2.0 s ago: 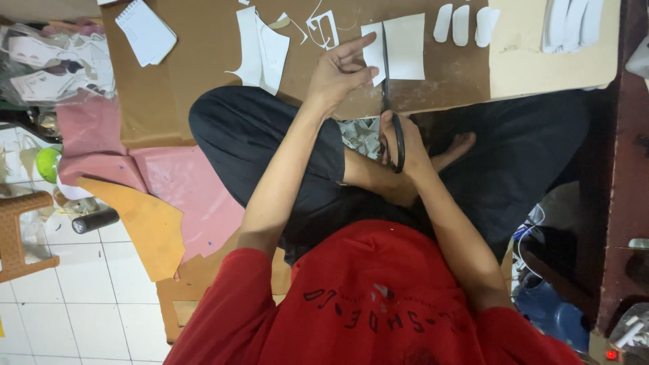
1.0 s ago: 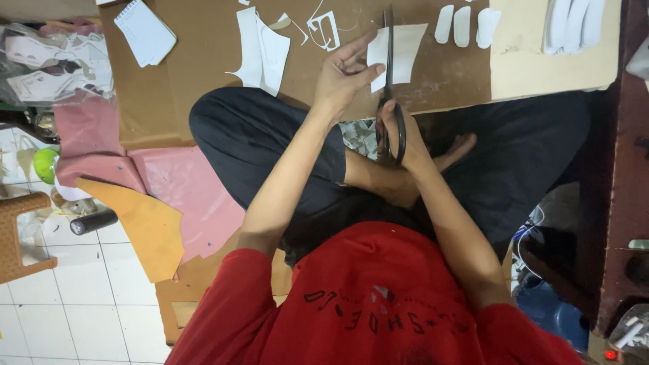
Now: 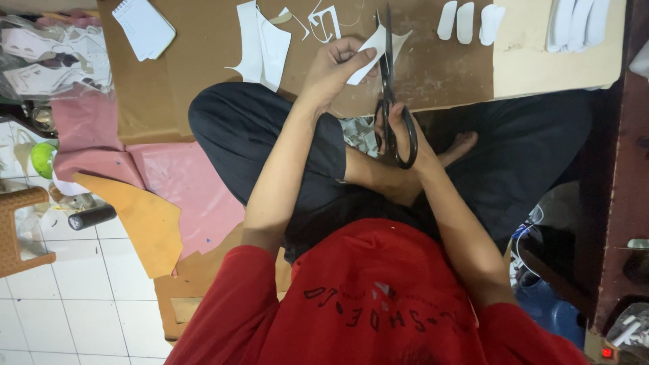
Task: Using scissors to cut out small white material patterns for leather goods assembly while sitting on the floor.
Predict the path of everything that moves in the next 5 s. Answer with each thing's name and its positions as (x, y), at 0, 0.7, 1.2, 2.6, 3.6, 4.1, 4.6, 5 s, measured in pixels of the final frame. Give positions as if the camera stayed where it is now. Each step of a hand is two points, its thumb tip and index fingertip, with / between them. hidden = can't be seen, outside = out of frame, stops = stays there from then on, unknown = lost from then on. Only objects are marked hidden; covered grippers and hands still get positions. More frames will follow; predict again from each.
white pattern sheet: (396, 48) (379, 74) stops
small rounded white strip: (368, 55) (358, 44) (354, 44) (362, 28) (363, 26) (371, 35) (372, 37) (375, 40)
left hand: (371, 55)/(372, 60) (365, 48)/(366, 46) (360, 46)/(363, 45) (362, 51)/(356, 31) (363, 52)/(358, 28) (369, 62)/(367, 34) (367, 50)/(355, 30) (371, 51)/(371, 56)
right hand: (401, 107)/(378, 125) (396, 115)/(385, 132) (395, 113)/(384, 138) (376, 110)/(372, 134) (374, 116)/(375, 142) (380, 104)/(377, 130) (381, 110)/(375, 132) (384, 112)/(368, 129)

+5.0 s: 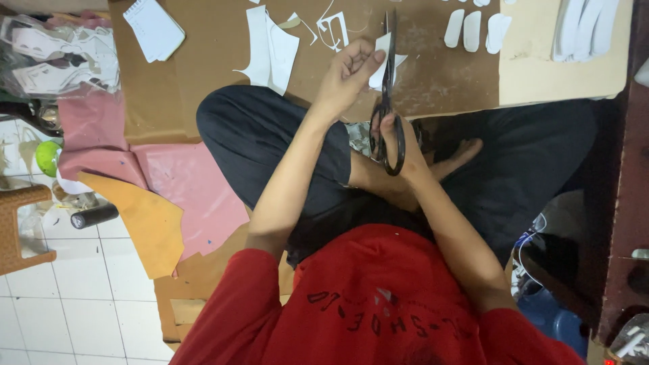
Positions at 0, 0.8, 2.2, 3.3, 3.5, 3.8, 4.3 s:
black scissors: (387, 101) (389, 103) (392, 110) (474, 98) (473, 99) (441, 102) (448, 67)
white pattern sheet: (383, 74) (383, 74) (383, 74) (383, 74) (401, 87) (402, 80) (417, 66)
small rounded white strip: (382, 47) (377, 52) (369, 45) (462, 26) stops
left hand: (378, 57)/(378, 62) (373, 51)/(375, 55) (373, 53)/(367, 63) (442, 28)/(435, 8) (382, 81)/(357, 45) (376, 81)/(370, 79) (386, 82)/(362, 39)
right hand: (390, 118)/(374, 134) (395, 120)/(381, 136) (401, 125)/(391, 144) (486, 116)/(445, 129) (484, 117)/(444, 129) (437, 119)/(419, 131) (410, 80)/(426, 87)

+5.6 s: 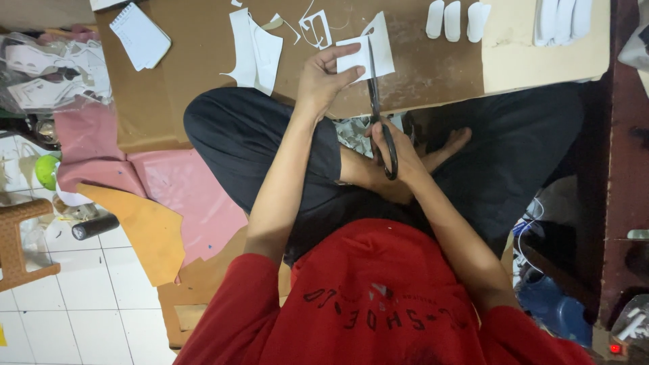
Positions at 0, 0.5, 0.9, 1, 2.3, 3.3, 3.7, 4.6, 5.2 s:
white pattern sheet: (365, 55) (366, 55) (366, 56) (366, 55) (377, 68) (363, 56) (362, 54) (358, 45) (366, 49)
left hand: (361, 74)/(359, 48) (362, 74)/(360, 48) (364, 74)/(361, 49) (364, 74)/(361, 48) (366, 92)/(369, 64) (344, 66)/(344, 44) (342, 61)/(341, 40) (356, 60)/(349, 50) (357, 63)/(348, 46)
right hand: (378, 125)/(366, 139) (380, 125)/(375, 144) (377, 123)/(376, 147) (378, 123)/(377, 149) (389, 110)/(376, 133) (393, 119)/(381, 140) (390, 121)/(381, 141) (369, 125)/(365, 148) (372, 121)/(369, 141)

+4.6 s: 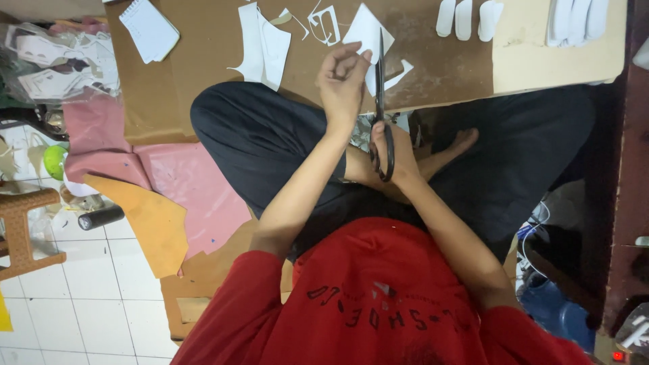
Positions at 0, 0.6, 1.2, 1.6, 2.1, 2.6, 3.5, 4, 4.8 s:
black scissors: (380, 109) (383, 107) (382, 109) (383, 109) (390, 97) stops
white pattern sheet: (370, 43) (377, 47) (379, 50) (378, 52) (392, 61) (392, 65) (385, 72) stops
left hand: (367, 58)/(360, 48) (368, 61)/(359, 44) (367, 59)/(362, 36) (368, 60)/(363, 37) (376, 74)/(376, 51) (372, 75)/(377, 58) (362, 73)/(370, 58) (353, 66)/(361, 49) (368, 62)/(369, 61)
right hand: (378, 124)/(374, 147) (381, 120)/(378, 140) (379, 120)/(378, 143) (378, 120)/(381, 144) (387, 112)/(381, 128) (391, 113)/(384, 131) (393, 117)/(383, 130) (394, 120)/(388, 138) (398, 120)/(384, 135)

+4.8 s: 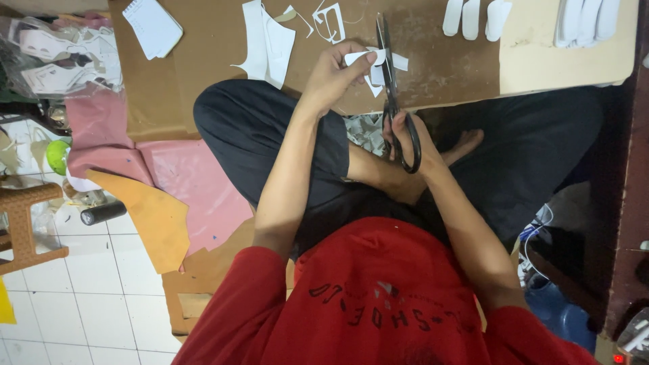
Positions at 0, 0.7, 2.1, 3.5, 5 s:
black scissors: (391, 99) (392, 107) (475, 85) (472, 87) (454, 88)
white pattern sheet: (385, 70) (385, 70) (385, 70) (385, 70) (398, 76)
small rounded white strip: (365, 58) (360, 44) (446, 11) (454, 9) (446, 15)
left hand: (372, 60)/(373, 59) (364, 50)/(363, 55) (440, 30)/(432, 12) (443, 28)/outside (381, 69)/(377, 59)
right hand: (402, 118)/(387, 134) (398, 123)/(394, 142) (482, 103)/(446, 114) (476, 104)/(444, 119) (448, 103)/(436, 115)

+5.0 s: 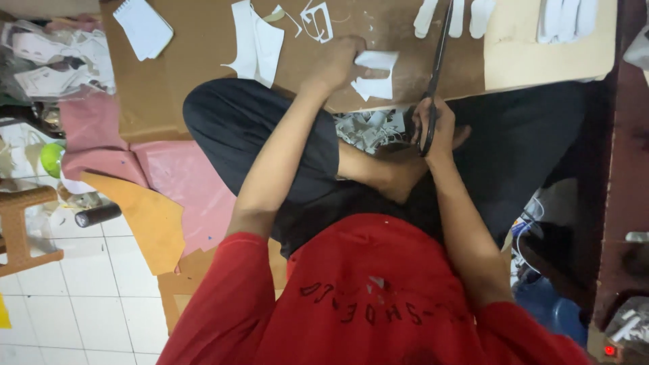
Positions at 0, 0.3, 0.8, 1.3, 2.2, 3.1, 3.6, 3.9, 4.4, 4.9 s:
black scissors: (433, 86) (442, 83) (403, 65) (402, 60) (399, 93) (365, 99) stops
white pattern sheet: (376, 75) (365, 46) (354, 71) (366, 58) (346, 43) (349, 33) stops
left hand: (364, 70)/(359, 60) (358, 53)/(356, 42) (353, 78)/(356, 66) (350, 65)/(333, 69) (342, 37)/(336, 25) (349, 54)/(345, 19) (353, 55)/(346, 18) stops
right hand: (426, 101)/(418, 113) (437, 96)/(423, 108) (370, 98)/(388, 84) (366, 86)/(386, 76) (386, 111)/(389, 109) (363, 118)/(359, 126) (366, 120)/(360, 127) (365, 119)/(360, 128) (367, 120)/(361, 130) (368, 119)/(366, 136)

